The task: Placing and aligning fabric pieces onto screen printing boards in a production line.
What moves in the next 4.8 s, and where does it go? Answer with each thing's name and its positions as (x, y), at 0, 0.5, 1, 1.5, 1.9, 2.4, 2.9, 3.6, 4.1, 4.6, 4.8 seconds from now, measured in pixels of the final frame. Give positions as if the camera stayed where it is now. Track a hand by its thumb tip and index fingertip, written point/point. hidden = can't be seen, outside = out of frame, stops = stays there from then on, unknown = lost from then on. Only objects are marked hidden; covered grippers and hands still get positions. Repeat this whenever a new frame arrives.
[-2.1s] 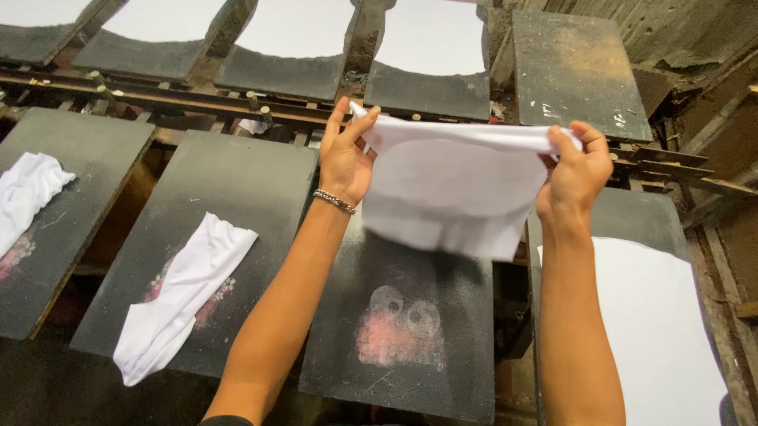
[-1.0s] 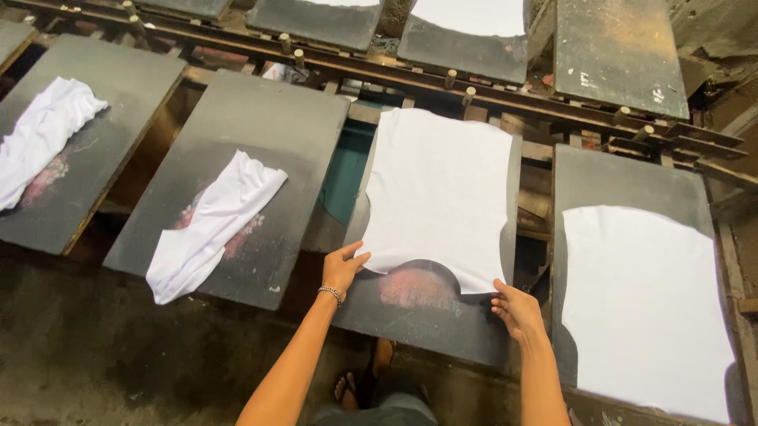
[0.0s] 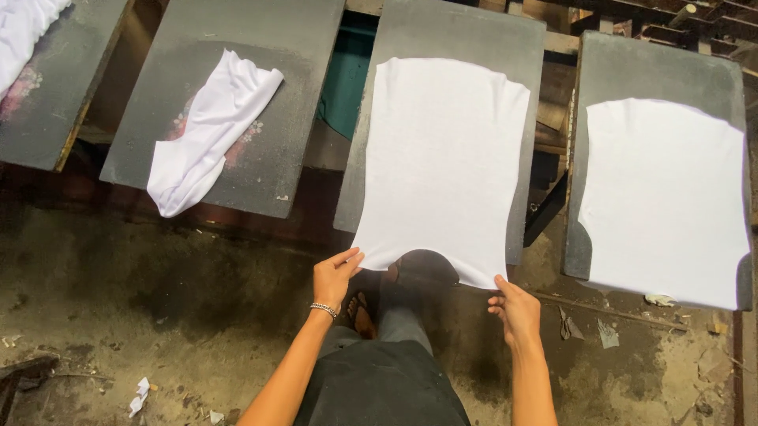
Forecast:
white fabric shirt panel: (213, 130) (213, 130) (213, 130) (213, 130) (213, 130) (213, 130) (213, 130) (163, 146) (165, 133) outside outside
left hand: (364, 255)/(358, 246) (375, 169)/(360, 165) (371, 164)/(360, 167) (359, 156)/(348, 158) (426, 84)/(402, 69) (435, 150)/(426, 123) (226, 175)/(232, 186) (36, 173)/(116, 172) outside/(24, 48) outside outside
right hand: (498, 279)/(496, 285) (513, 194)/(527, 194) (519, 184)/(523, 186) (542, 187)/(543, 192) (479, 89)/(498, 79) (453, 115)/(486, 103) (317, 272)/(330, 270) (173, 195)/(191, 189) (293, 203)/(288, 205) outside outside

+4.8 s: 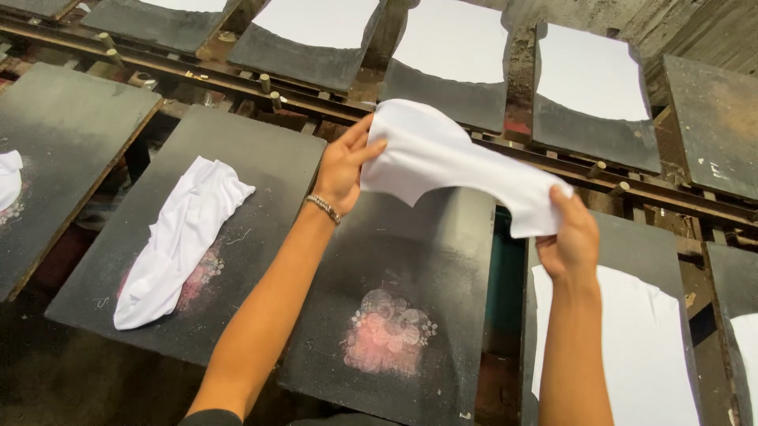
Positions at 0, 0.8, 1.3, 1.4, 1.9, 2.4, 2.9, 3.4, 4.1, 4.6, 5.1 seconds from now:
white fabric shirt panel: (456, 160) (409, 282) (399, 324) (400, 324) (405, 314) stops
white fabric shirt panel: (181, 240) (181, 240) (181, 240) (181, 240) (181, 240) (181, 240) (181, 240) (181, 240) (212, 234) (158, 260) (67, 347)
left hand: (387, 143)/(374, 115) (331, 353)/(327, 333) (307, 412)/(304, 389) (307, 414)/(304, 392) (328, 329)/(318, 326) (320, 315)/(312, 320) (331, 301)/(327, 295) (396, 227)/(374, 208) (150, 288)/(137, 287) (8, 324)/(25, 321) outside
right hand: (558, 193)/(554, 188) (451, 384)/(455, 392) outside outside (464, 370)/(480, 371) (472, 357)/(476, 362) (458, 339)/(471, 329) (437, 235)/(458, 223) (148, 314)/(180, 319) (163, 326)/(167, 320) outside

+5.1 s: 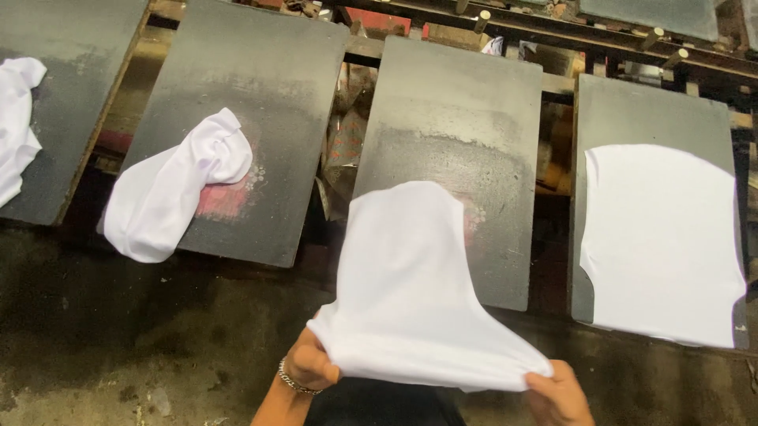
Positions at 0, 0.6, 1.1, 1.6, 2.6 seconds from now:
white fabric shirt panel: (412, 296) (465, 174) (462, 73) (447, 153) (440, 173)
left hand: (355, 349)/(383, 297) (446, 6)/(436, 12) (426, 46)/(415, 45) (385, 210)/(365, 197) (366, 291)/(351, 281)
right hand: (521, 377)/(510, 360) (632, 35)/(610, 38) (584, 88)/(571, 90) (511, 234)/(509, 241) (519, 297)/(523, 306)

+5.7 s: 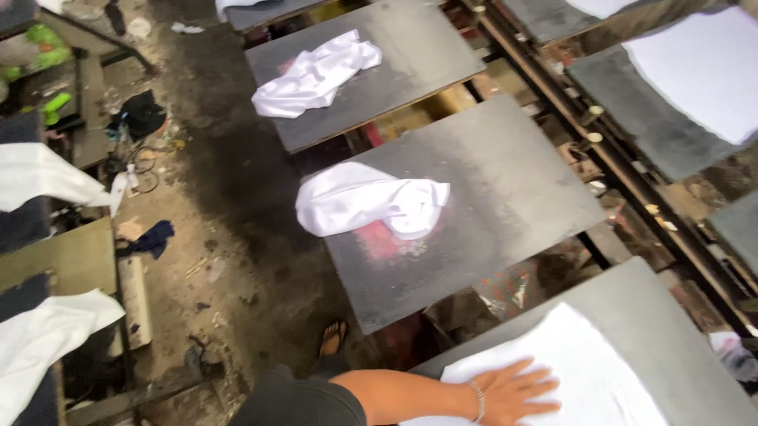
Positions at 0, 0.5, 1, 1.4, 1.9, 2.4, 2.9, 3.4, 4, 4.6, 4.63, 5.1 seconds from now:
white fabric shirt panel: (370, 201) (370, 201) (353, 196) (302, 219) (266, 250) (355, 187) (525, 90) (456, 177) (392, 198) (383, 212) (384, 213) (404, 233)
left hand: outside/(559, 408) (302, 244)/(303, 246) (292, 201)/(292, 202) (254, 206)/(278, 215) (221, 222)/(227, 233) (374, 66)/(376, 78) (462, 15)/(474, 15) (374, 168)/(380, 162) (306, 196)/(317, 188) (289, 214)/(299, 207) (290, 214)/(299, 206) (360, 180)/(356, 174)

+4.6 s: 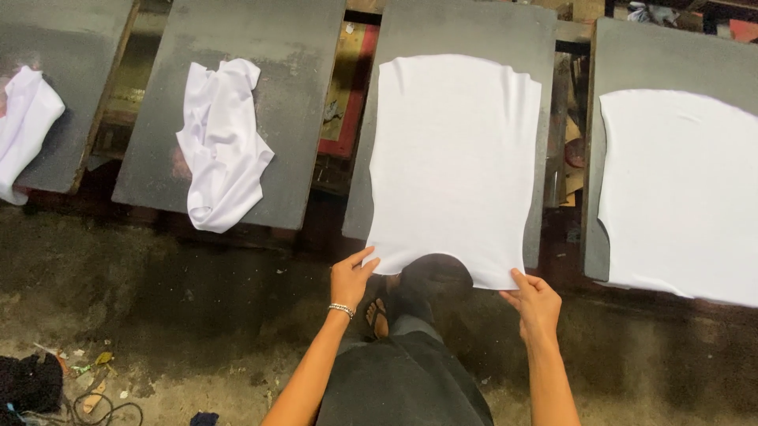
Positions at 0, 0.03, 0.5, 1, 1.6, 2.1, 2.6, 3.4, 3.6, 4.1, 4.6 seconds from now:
white fabric shirt panel: (452, 168) (453, 168) (465, 169) (455, 144) (453, 148) (453, 162) (458, 156) stops
white fabric shirt panel: (223, 142) (223, 142) (223, 142) (223, 142) (223, 142) (223, 142) (223, 142) (223, 142) (225, 134) (183, 171) (109, 93)
left hand: (377, 261)/(370, 248) (376, 260)/(369, 248) (384, 172)/(372, 172) (368, 165)/(364, 173) (370, 118)/(361, 117) (384, 69)/(377, 74) (431, 114)/(423, 91) (240, 179)/(219, 175) (206, 180)/(202, 186) (86, 204)/(141, 201) outside
right hand: (517, 269)/(520, 279) (517, 268)/(521, 278) (526, 197)/(536, 196) (511, 182)/(522, 183) (557, 136)/(557, 138) (538, 83)/(544, 84) (487, 112)/(512, 90) (374, 200)/(378, 197) (248, 179)/(277, 177) (227, 202)/(237, 226) (212, 23)/(215, 18)

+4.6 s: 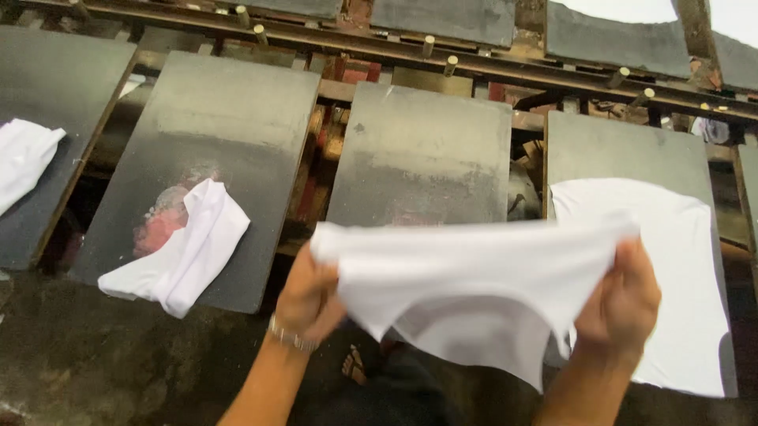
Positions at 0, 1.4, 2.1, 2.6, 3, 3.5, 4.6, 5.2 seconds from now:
white fabric shirt panel: (468, 284) (415, 211) (412, 244) (414, 237) (414, 239) (416, 236) (425, 235) (425, 235)
white fabric shirt panel: (187, 251) (187, 251) (187, 251) (187, 251) (187, 251) (187, 251) (187, 251) (172, 265)
left hand: (340, 253)/(365, 220) (341, 292)/(333, 277) (331, 345)/(328, 330) (341, 257)/(331, 257) (332, 254)/(323, 259) (323, 250)/(311, 255) (242, 325)/(245, 323) (111, 324)/(110, 326)
right hand: (614, 239)/(588, 222) (484, 310)/(487, 313) (473, 363)/(477, 368) (477, 281)/(487, 281) (483, 276)/(495, 280) (506, 278)/(511, 282) (290, 350)/(306, 326) (143, 317)/(170, 305)

